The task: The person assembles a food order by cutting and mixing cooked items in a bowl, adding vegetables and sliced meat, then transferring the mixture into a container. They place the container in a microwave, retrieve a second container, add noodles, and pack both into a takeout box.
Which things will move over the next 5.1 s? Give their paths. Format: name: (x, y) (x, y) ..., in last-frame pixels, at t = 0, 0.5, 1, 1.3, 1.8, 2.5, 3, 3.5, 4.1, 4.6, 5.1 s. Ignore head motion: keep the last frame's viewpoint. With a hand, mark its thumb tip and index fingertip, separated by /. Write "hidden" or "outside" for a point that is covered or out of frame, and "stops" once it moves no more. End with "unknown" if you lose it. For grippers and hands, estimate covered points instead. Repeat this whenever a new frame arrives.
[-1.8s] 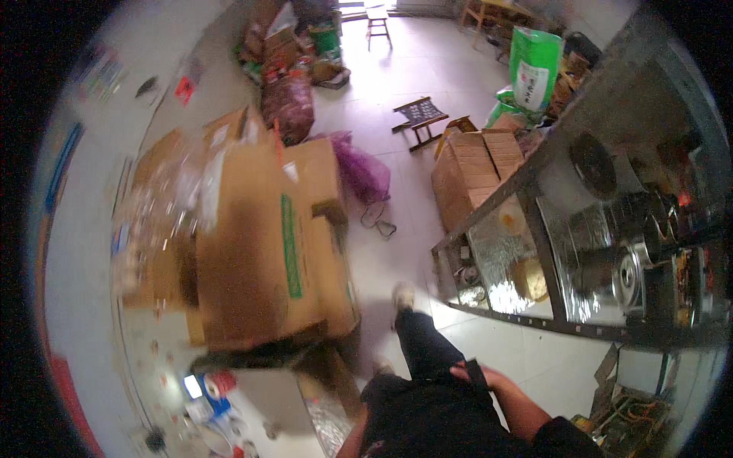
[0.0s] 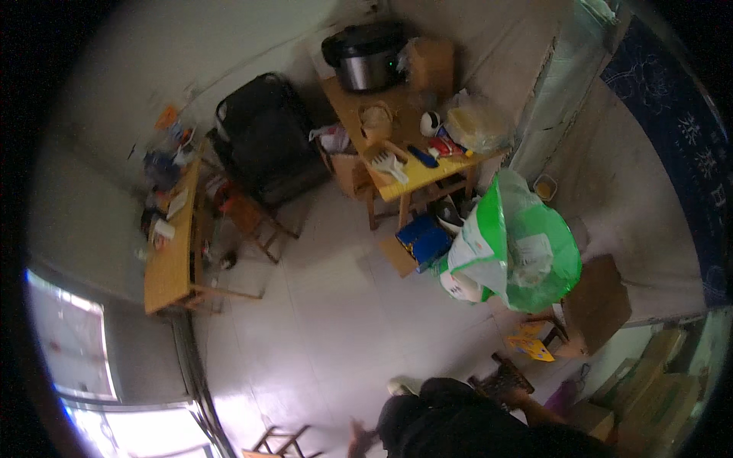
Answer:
empty kraft paper container: hidden hidden hidden hidden hidden hidden (418, 38) (415, 38) (408, 50) (392, 38) (382, 30)
empty kraft paper container: hidden hidden hidden hidden hidden hidden hidden hidden (420, 49) (414, 38) (410, 22)
clear plastic sleeve of paper containers: (407, 57) (407, 57) (422, 60) (414, 53) (418, 47) (418, 44) (408, 36) (409, 44) (412, 50) (407, 40) (406, 39)
left hand: (350, 418)/(368, 421) (334, 126)/(333, 121) (424, 57)/(429, 52) (418, 49)/(422, 45) (409, 43)/(415, 38) (366, 79)/(374, 69) (398, 59)/(406, 51) (405, 59)/(409, 51) (423, 58)/(427, 57) (411, 37)/(414, 36) (410, 13)/(410, 13)
right hand: (508, 403)/(502, 396) (419, 282)/(422, 293) (389, 77)/(400, 73) (415, 47)/(420, 43) (422, 41)/(427, 38) (420, 36)/(430, 37) (408, 22)/(418, 22) (395, 16)/(409, 19) (416, 56)/(416, 56) (409, 77)/(409, 73) (406, 96)/(404, 94)

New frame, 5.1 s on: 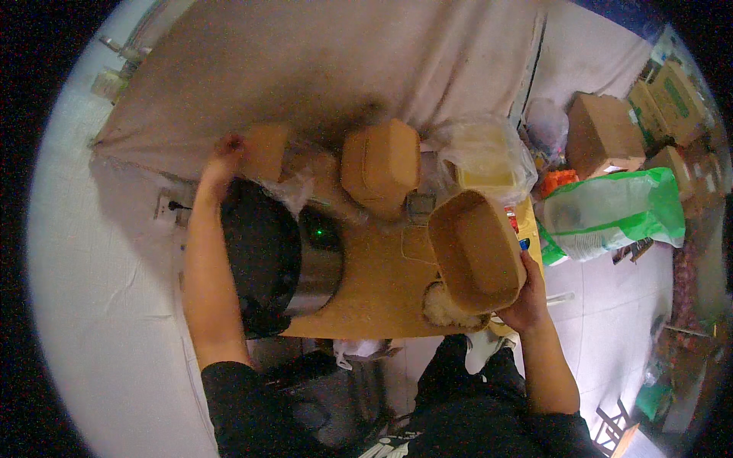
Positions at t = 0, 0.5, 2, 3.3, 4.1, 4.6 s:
empty kraft paper container: (475, 252) (685, 323) hidden outside hidden hidden
empty kraft paper container: (265, 152) (433, 280) (659, 86) outside outside outside
left hand: (246, 141)/(245, 142) (414, 377)/(397, 332) (658, 78)/(657, 84) outside outside outside
right hand: (525, 252)/(490, 246) (628, 313)/(612, 297) (690, 93)/(682, 88) (585, 18)/(586, 23) outside outside

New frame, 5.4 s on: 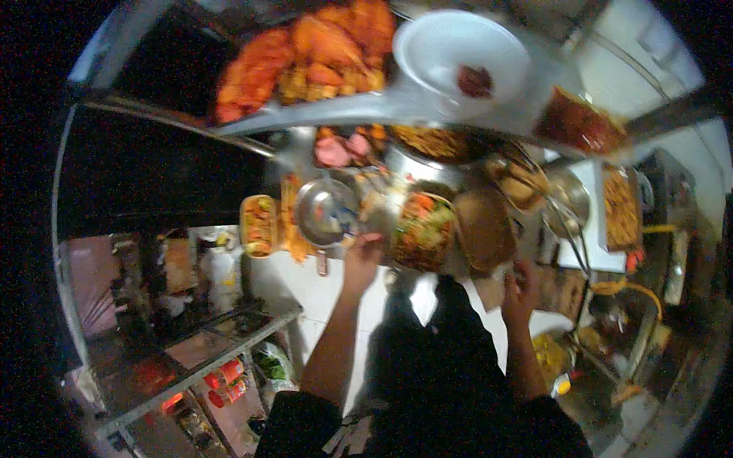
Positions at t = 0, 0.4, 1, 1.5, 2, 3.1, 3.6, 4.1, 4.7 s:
paper container of stir-fry with chopped greens: (423, 230) (423, 230) (423, 230) (423, 230) (423, 230) (425, 231) (384, 260) (141, 193) hidden
small red sausage: hidden (233, 113) (382, 246) (403, 230) (403, 224) (405, 227) (352, 260) (125, 204) hidden
left hand: (374, 246)/(373, 235) (235, 119)/(238, 104) (380, 236)/(373, 226) (406, 244)/(394, 235) (408, 239)/(394, 230) (395, 240)/(398, 231) (337, 282)/(342, 269) (186, 350)/(122, 270) unknown
right hand: (507, 271)/(515, 259) (491, 279)/(491, 271) (400, 264)/(400, 247) (410, 224)/(415, 205) (396, 215)/(398, 209) (444, 257)/(446, 246) (427, 245)/(400, 234) (215, 130)/(155, 142) unknown

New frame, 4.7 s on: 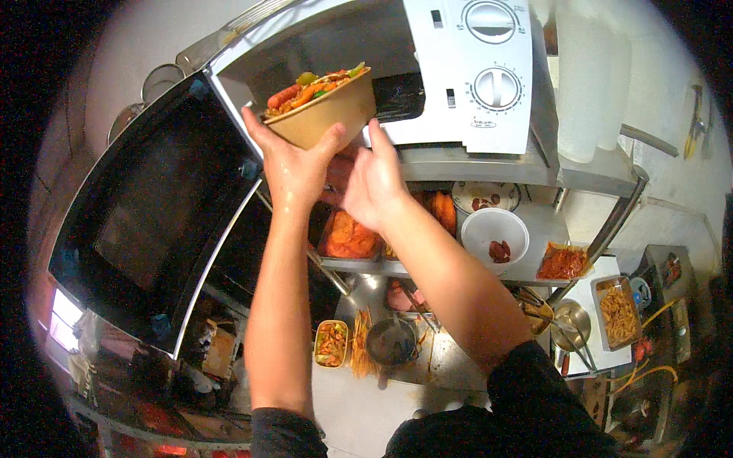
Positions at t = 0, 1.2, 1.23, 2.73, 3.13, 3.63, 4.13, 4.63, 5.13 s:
empty kraft paper container: (508, 349) (508, 349) (508, 349) (484, 372) (456, 361) stops
black microwave door with white handle: (155, 212) (313, 78) (314, 77) hidden hidden hidden hidden hidden hidden
steel ladle: (515, 306) (515, 306) (515, 306) (515, 306) (515, 306) (540, 327) (486, 305) (459, 282) (459, 282)
sauce-stained paper container: (534, 311) (534, 311) (534, 311) (534, 311) (534, 311) (529, 316) (503, 372) (430, 380) (514, 358)
left hand: (339, 131)/(245, 116) (459, 167)/(434, 122) (461, 159)/(436, 115) (457, 401)/(449, 390) (450, 379)/(432, 366) (530, 332)/(523, 333) (489, 393)/(488, 393) (418, 405)/(413, 399) (313, 351)/(313, 350)
right hand: (374, 122)/(326, 138) (488, 94)/(506, 111) (489, 92)/(506, 110) (506, 378)/(510, 376) (548, 339)/(553, 334) (582, 364)/(581, 363) (552, 333)/(550, 333) (484, 373)/(475, 362) (526, 373)/(525, 372)

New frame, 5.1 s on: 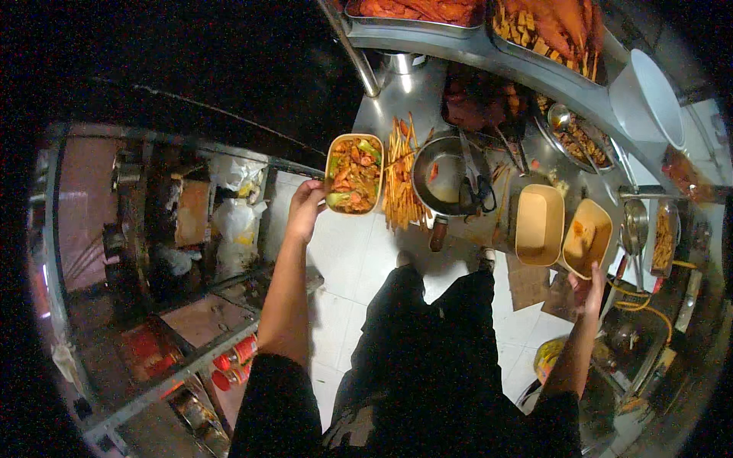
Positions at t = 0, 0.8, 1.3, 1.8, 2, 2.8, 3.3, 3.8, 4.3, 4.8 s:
sauce-stained paper container: (585, 238) (585, 227) (585, 227) (587, 233) (588, 235) (613, 213) (565, 227) (600, 245) (609, 262) (637, 263)
paper container for rice, meat and bok choy: (354, 174) (352, 182) (377, 171) (598, 250) (632, 283) (597, 275) (573, 280) (563, 254) (573, 250) (580, 248)
left hand: (320, 189)/(320, 187) (314, 203)/(310, 197) (313, 177)/(321, 170) (525, 276)/(521, 256) (563, 257)/(553, 246) (585, 262)/(599, 254) (549, 249)/(574, 237) (533, 238)/(552, 226) (546, 234)/(561, 225) (552, 225)/(565, 219)
right hand: (598, 266)/(590, 260) (404, 217)/(394, 219) (435, 149)/(390, 134) (631, 256)/(612, 229) (652, 285)/(641, 264) (626, 262)/(610, 243) (575, 246)/(578, 246) (618, 265)/(602, 244) (628, 272)/(607, 255) (645, 284)/(632, 255)

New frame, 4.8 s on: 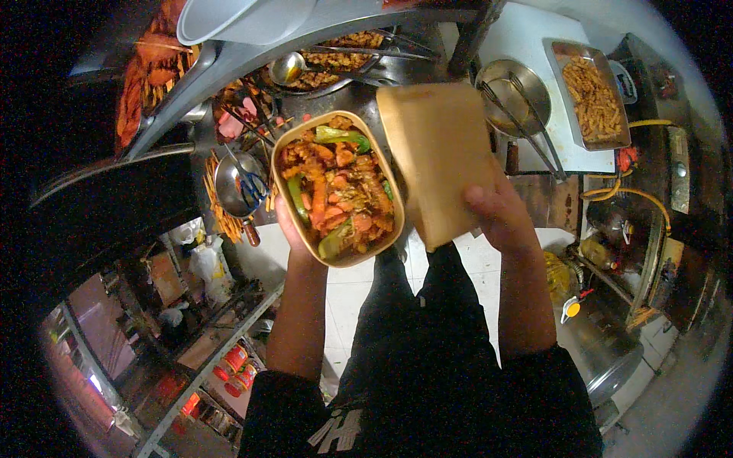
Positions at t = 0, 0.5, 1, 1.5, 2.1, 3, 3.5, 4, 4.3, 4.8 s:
sauce-stained paper container: (438, 163) (351, 162) (322, 177) (319, 182) (321, 175) (284, 132) (266, 163) (233, 186) (281, 188) (414, 179)
paper container for rice, meat and bok choy: (338, 189) (337, 194) (323, 190) (320, 190) (323, 188) (191, 161) (174, 168) (92, 242) (173, 258) (200, 203)
left hand: (285, 189)/(311, 168) (301, 172)/(337, 136) (291, 179)/(326, 142) (282, 181)/(314, 146) (284, 182)/(320, 146) (129, 136)/(150, 110) (114, 130)/(131, 117) (47, 256)/(78, 226) (154, 277)/(158, 248) (188, 218)/(193, 206)
right hand: (468, 190)/(456, 147) (372, 212)/(398, 117) (344, 214)/(364, 123) (351, 218)/(371, 124) (345, 213)/(372, 119) (287, 183)/(255, 145) (274, 197)/(211, 173) (293, 212)/(232, 160) (329, 193)/(272, 160) (449, 201)/(397, 167)

